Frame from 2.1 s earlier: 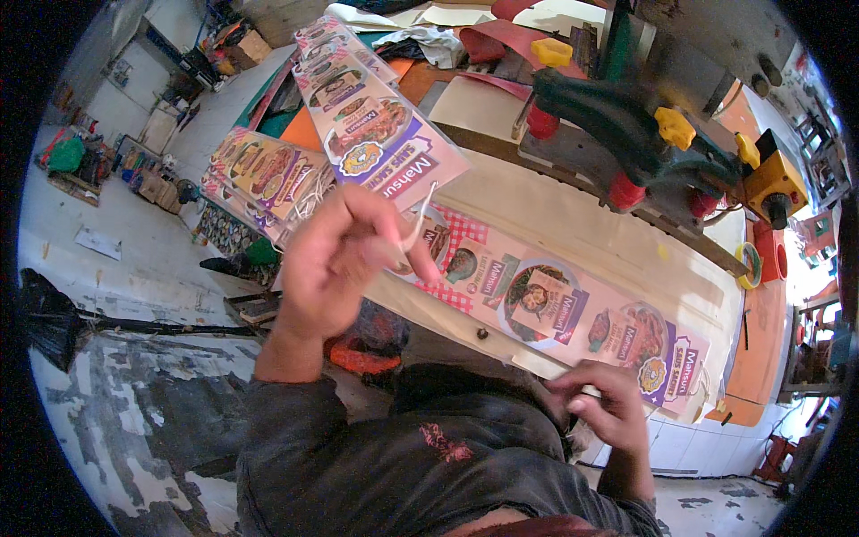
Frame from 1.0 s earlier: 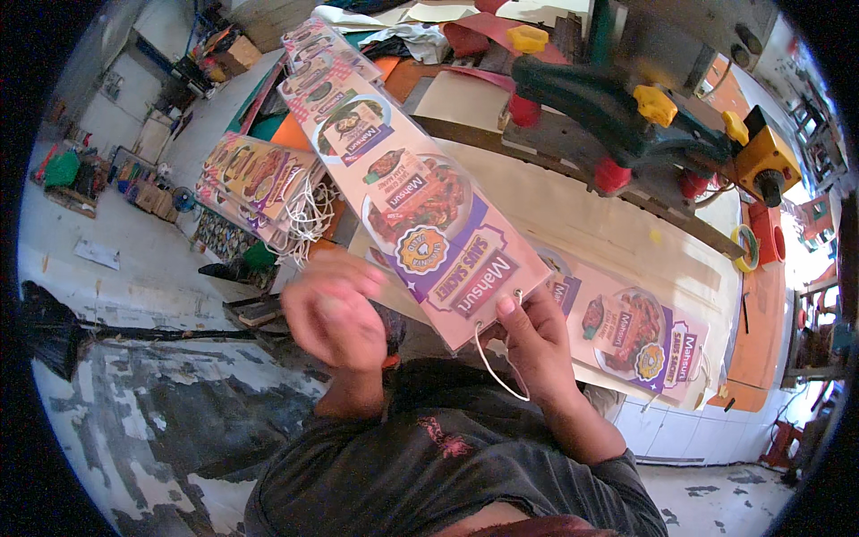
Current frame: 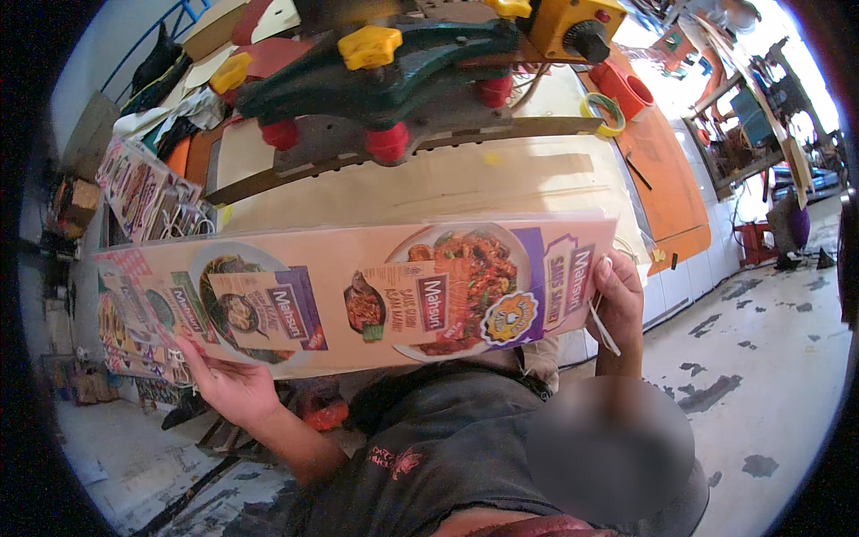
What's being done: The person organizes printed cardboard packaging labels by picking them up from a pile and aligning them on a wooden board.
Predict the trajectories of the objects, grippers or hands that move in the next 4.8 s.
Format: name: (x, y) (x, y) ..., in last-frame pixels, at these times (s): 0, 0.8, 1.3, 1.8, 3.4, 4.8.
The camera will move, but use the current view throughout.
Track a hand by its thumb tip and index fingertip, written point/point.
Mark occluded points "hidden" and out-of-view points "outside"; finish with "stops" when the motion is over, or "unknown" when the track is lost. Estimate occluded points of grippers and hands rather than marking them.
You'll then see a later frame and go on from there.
long pink Mahsuri label with string loop: (325, 302) (450, 263) (419, 200) stops
left hand: (178, 344)/(183, 311) (214, 316)/(203, 291) (222, 244)/(222, 229) (227, 248)/(223, 237) (239, 244)/(237, 236) (230, 245)/(229, 234)
right hand: (604, 265)/(571, 240) (634, 205)/(628, 194) (581, 166)/(579, 154) (572, 172)/(569, 160) (578, 162)/(576, 154) (573, 166)/(571, 158)

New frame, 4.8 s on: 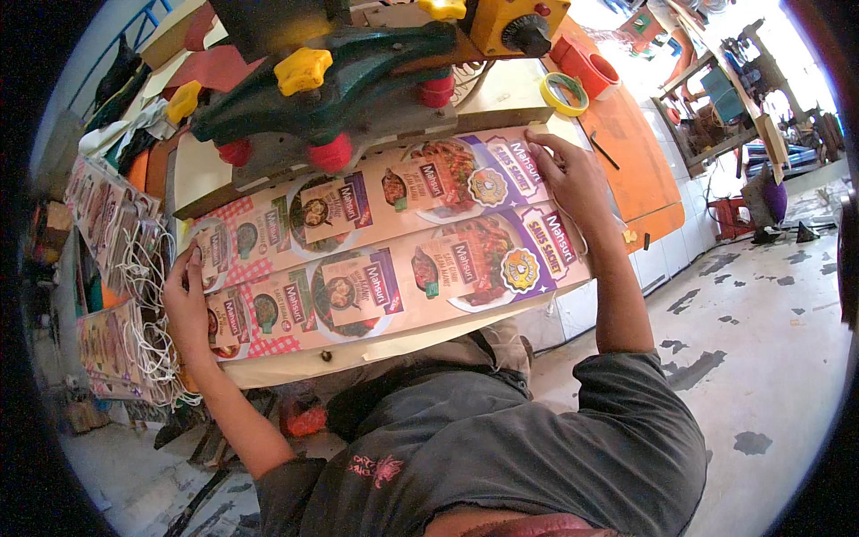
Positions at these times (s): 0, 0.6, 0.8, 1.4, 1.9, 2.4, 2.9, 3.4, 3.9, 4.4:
left hand: (192, 256)/(191, 244) (192, 253)/(191, 238) (193, 252)/(192, 238) (193, 255)/(191, 238) (205, 277)/(198, 256) stops
right hand: (535, 149)/(533, 140) (535, 150)/(533, 140) (534, 148)/(532, 138) (536, 147)/(534, 139) (554, 184)/(545, 163) (548, 191)/(541, 168) stops

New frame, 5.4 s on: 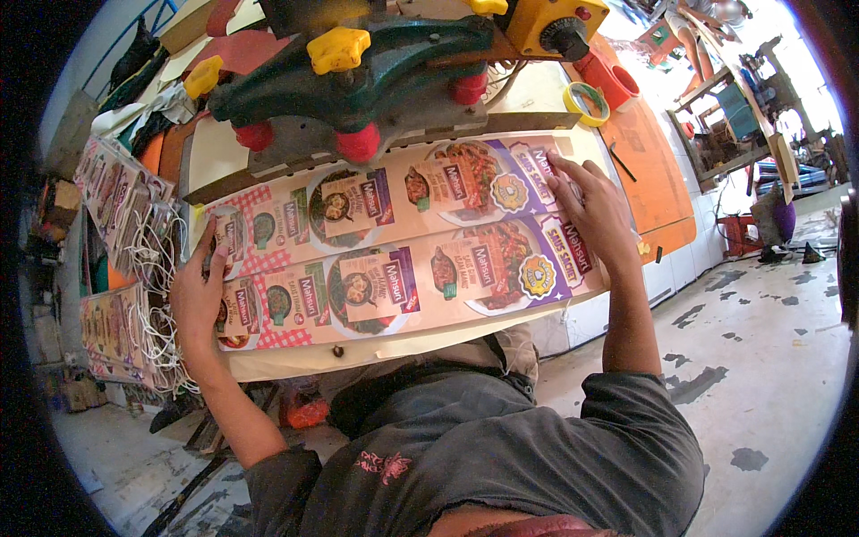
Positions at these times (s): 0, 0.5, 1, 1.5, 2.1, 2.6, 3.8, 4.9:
long pink Mahsuri label with string loop: (392, 193) (392, 191) (395, 195) (443, 244) (524, 244) (494, 271) (478, 291) (466, 267)
left hand: (224, 243)/(210, 218) (203, 244)/(193, 226) (196, 245)/(194, 233) (206, 300)/(185, 278) (311, 326)/(288, 299) (338, 347)/(331, 329) (338, 338)/(344, 304) (196, 354)/(203, 326)
right hand: (555, 181)/(556, 159) (571, 168)/(570, 146) (584, 167)/(579, 146) (629, 204)/(622, 183) (464, 230)/(439, 214) (302, 249)/(278, 231) (314, 386)/(307, 375) (629, 176)/(621, 137)

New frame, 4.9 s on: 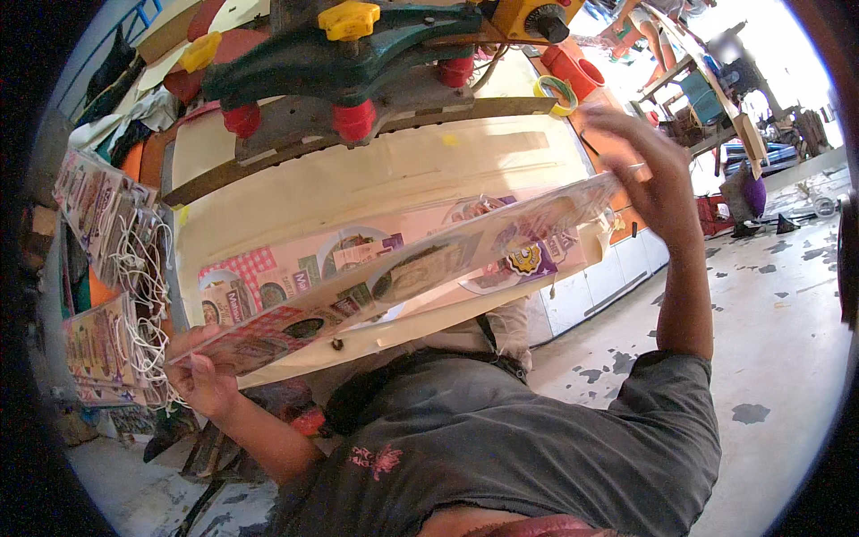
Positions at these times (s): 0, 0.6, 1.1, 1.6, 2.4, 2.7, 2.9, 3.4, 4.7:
long pink Mahsuri label with string loop: (456, 252) (463, 255) (460, 254) (438, 252) (411, 262) (430, 258) (429, 259) (425, 262) (334, 297)
left hand: (190, 360)/(195, 332) (195, 372)/(199, 338) (205, 372)/(206, 339) (177, 368)/(180, 342) (151, 364)/(156, 342) (155, 366)/(162, 343) (156, 365)/(161, 343) (161, 368)/(166, 344) (133, 371)/(143, 353)
right hand: (605, 153)/(596, 120) (503, 227)/(502, 218) (519, 201)/(533, 198) (663, 116)/(669, 116) (640, 148)/(633, 154) (625, 169)/(620, 170) (617, 171)/(624, 169) (646, 143)/(651, 146) (712, 272)/(710, 279)

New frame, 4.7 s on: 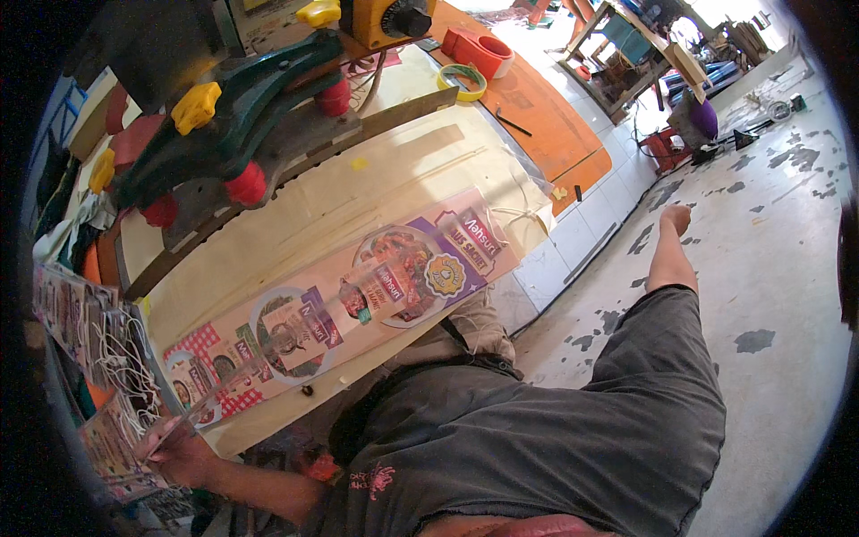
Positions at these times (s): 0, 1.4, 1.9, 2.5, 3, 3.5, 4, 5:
long pink Mahsuri label with string loop: (302, 342) (379, 229) (350, 251) (337, 303) stops
long pink Mahsuri label with string loop: (54, 303) (54, 303) (54, 303) (54, 303) (54, 303) (54, 303) (55, 309) (84, 377)
left hand: (150, 460)/(152, 442) (164, 383)/(168, 354) (163, 388)/(148, 361) (157, 367)/(135, 345) (183, 372)/(165, 354) (83, 369)/(76, 357) (86, 324)/(82, 328) (226, 420)/(203, 425)
right hand: (679, 205)/(679, 212) (596, 112)/(568, 117) (571, 122)/(554, 130) (530, 196)/(542, 206) (491, 208)/(503, 209) (482, 194)/(493, 198) (492, 206)/(500, 210) (295, 407)/(258, 387)

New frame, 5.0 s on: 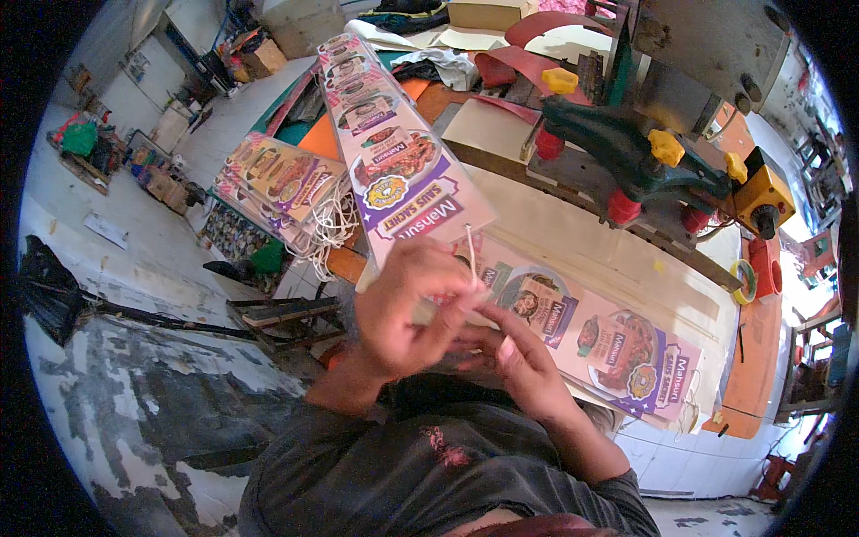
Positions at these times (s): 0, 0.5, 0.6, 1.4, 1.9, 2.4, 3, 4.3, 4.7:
long pink Mahsuri label with string loop: (374, 129) (401, 173) (401, 173) (544, 288) (539, 346) (575, 284) (574, 260) (597, 265) (605, 263)
left hand: (469, 293)/(460, 276) (527, 396)/(538, 384) (521, 397)/(531, 382) (309, 147)/(300, 130) (363, 204)/(375, 197) (401, 197)/(399, 183) (428, 185)/(430, 175) (439, 188)/(436, 181) (440, 187)/(439, 182)
right hand: (501, 343)/(473, 301) (539, 314)/(511, 327) (534, 311)/(512, 326) (737, 377)/(725, 346) (733, 375)/(716, 349) (722, 333)/(728, 323) (704, 314)/(706, 312) (708, 311)/(707, 311) (710, 310)/(709, 307)

